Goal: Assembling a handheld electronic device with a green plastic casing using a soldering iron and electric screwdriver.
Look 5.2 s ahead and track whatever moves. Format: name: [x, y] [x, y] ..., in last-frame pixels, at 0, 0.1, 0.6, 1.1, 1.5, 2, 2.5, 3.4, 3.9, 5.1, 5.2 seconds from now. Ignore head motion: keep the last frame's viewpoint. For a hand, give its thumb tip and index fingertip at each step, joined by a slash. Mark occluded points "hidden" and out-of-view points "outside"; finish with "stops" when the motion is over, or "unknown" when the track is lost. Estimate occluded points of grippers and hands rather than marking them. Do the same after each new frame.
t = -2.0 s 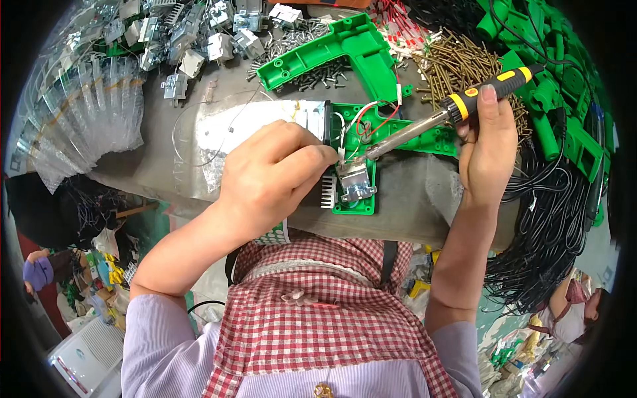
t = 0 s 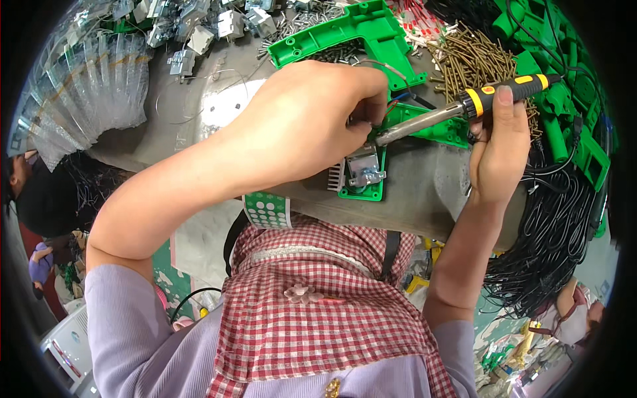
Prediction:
yellow and black soldering iron: [468, 103] [465, 104] [469, 105] [534, 54] outside outside stops
left hand: [360, 126]/[367, 111] [356, 131]/[361, 115] [356, 132]/[361, 116] [359, 138]/[361, 122] [358, 150]/[360, 134] [356, 140]/[361, 124] [353, 139]/[360, 122] [355, 139]/[359, 124] [355, 135]/[361, 119] [380, 86]/[377, 66] [372, 89]/[371, 74]
right hand: [505, 87]/[485, 87] [503, 88]/[483, 91] [507, 92]/[488, 92] [566, 66]/[554, 63] outside [406, 85]/[400, 76] [375, 74]/[374, 69] [389, 71]/[391, 75] [382, 75]/[382, 71] [393, 77]/[394, 81] [401, 81]/[401, 83]

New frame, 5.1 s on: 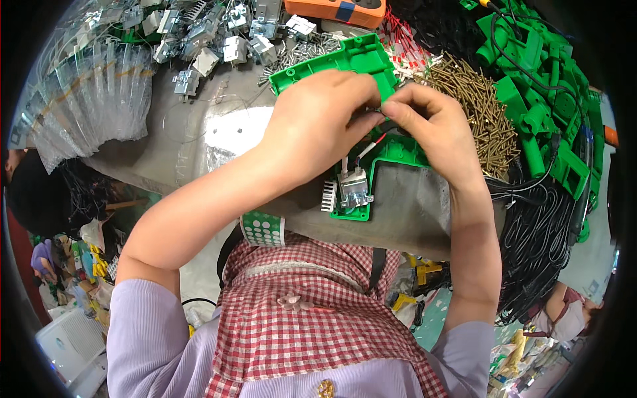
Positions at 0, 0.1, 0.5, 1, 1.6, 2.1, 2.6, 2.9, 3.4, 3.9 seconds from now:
left hand: [371, 117]/[370, 99] [364, 120]/[364, 106] [372, 123]/[369, 109] [365, 128]/[357, 116] [328, 158]/[341, 153] [324, 159]/[336, 155] [329, 171]/[334, 164] [345, 155]/[376, 131] [346, 138]/[359, 136] [345, 158]/[348, 150]
right hand: [383, 109]/[383, 112] [390, 112]/[390, 114] [386, 118]/[384, 116] [380, 122]/[379, 119] [343, 207]/[367, 171] [337, 207]/[363, 173] [337, 207]/[363, 169] [337, 206]/[364, 169] [337, 205]/[362, 171] [335, 211]/[362, 175]

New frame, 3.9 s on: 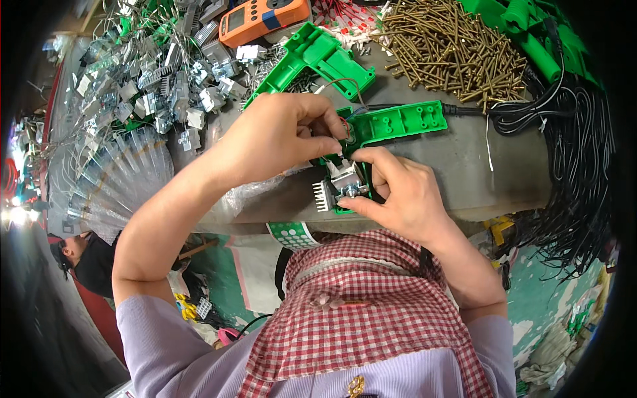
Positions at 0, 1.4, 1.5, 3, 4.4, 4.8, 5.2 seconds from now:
wired green casing half with metal blade: [359, 127] [359, 127] [359, 127] [349, 141] [324, 156] [319, 157] [335, 155]
metal thermostat switch with heat sink: [344, 181] [352, 192] hidden [352, 195] [347, 182] [347, 181] [354, 196]
black power cord: [515, 116] [532, 114] [535, 111] [506, 122] [507, 105] stops
left hand: [331, 151]/[332, 142] [345, 189]/[353, 163] [359, 204]/[372, 181] [350, 221]/[346, 176] [347, 223]/[344, 186] [334, 218]/[342, 185] [342, 223]/[344, 183]
right hand: [346, 204]/[360, 159] [449, 133]/[447, 117] [458, 123]/[453, 107] [407, 143]/[403, 128] [351, 163]/[337, 145] [348, 157]/[333, 150] [364, 164]/[323, 145]

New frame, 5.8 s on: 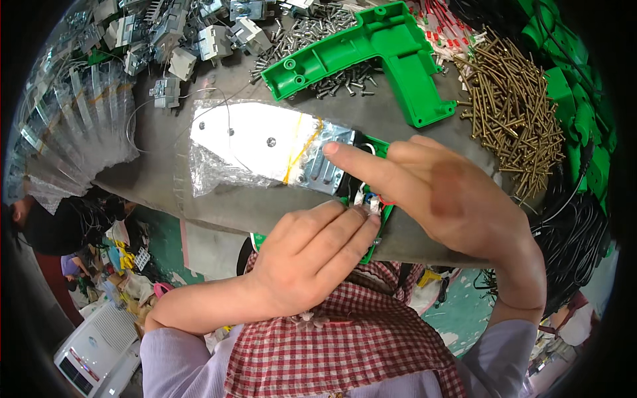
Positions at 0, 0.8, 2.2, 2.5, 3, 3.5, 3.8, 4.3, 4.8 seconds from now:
wired green casing half with metal blade: [363, 189] [386, 168] [392, 173] [383, 169] [396, 176] [393, 183] [389, 178] [394, 177] [385, 179]
left hand: [350, 246]/[369, 221] [354, 249]/[370, 221] [351, 242]/[358, 227] [349, 244]/[357, 227] [354, 241]/[359, 229] [348, 240]/[357, 234] [343, 245]/[360, 232] [352, 259]/[396, 206] [342, 242]/[342, 201]
right hand: [394, 197]/[336, 150] [394, 172]/[393, 137] [415, 167]/[408, 143] [395, 179]/[388, 148] [393, 200]/[403, 175] [397, 244]/[395, 219] [379, 247]/[384, 219] [362, 251]/[377, 207] [363, 253]/[377, 211]

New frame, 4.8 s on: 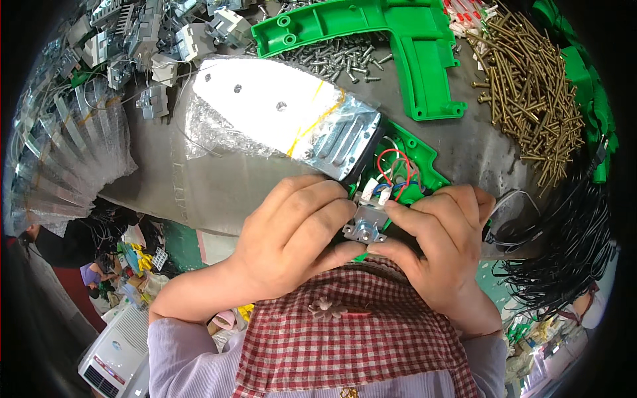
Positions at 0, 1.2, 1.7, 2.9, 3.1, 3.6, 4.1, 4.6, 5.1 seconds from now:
wired green casing half with metal blade: [398, 174] [390, 188] [398, 176] [381, 174] [381, 173] [379, 171] [394, 166] [386, 152] [400, 164]
left hand: [355, 244]/[352, 203] [352, 239]/[364, 207] [349, 237]/[366, 206] [348, 239]/[367, 206] [342, 235]/[363, 204] [350, 236]/[371, 205] [343, 239]/[371, 201] [329, 237]/[368, 195] [339, 228]/[367, 193]
right hand: [377, 254]/[391, 210] [412, 190]/[405, 179] [406, 195]/[400, 184] [406, 198]/[402, 190] [408, 198]/[401, 188] [403, 198]/[401, 183] [416, 218]/[392, 192] [403, 218]/[388, 176] [562, 111]/[560, 91]

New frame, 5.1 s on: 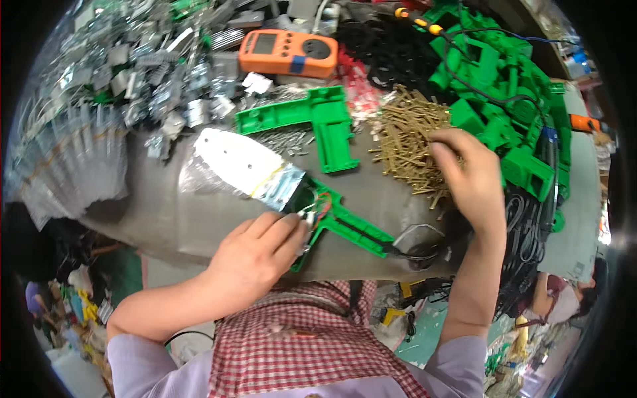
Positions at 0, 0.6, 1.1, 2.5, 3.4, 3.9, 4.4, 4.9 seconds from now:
empty green casing cover half: [317, 110] [502, 132] [423, 168] [468, 236] [375, 269] [329, 229] [327, 226] [300, 224]
wired green casing half with metal blade: [322, 207] [325, 207] [322, 205] [323, 204] [325, 210] [306, 237] [306, 239] [302, 266]
metal thermostat switch with heat sink: hidden [306, 245] [304, 244] [304, 241] [305, 249] [285, 242] [282, 242] [293, 246]
left hand: [281, 256]/[300, 226] [285, 258]/[306, 225] [282, 258]/[303, 224] [281, 254]/[303, 221] [289, 253]/[312, 209] [273, 261]/[296, 181] [279, 264]/[293, 186] [283, 265]/[299, 196]
right hand: [438, 148]/[438, 135] [504, 131]/[534, 89] [358, 219]/[359, 200] [429, 251]/[445, 197] [378, 249]/[389, 218] [365, 238]/[371, 202] [364, 235]/[370, 200] [306, 244]/[337, 174]

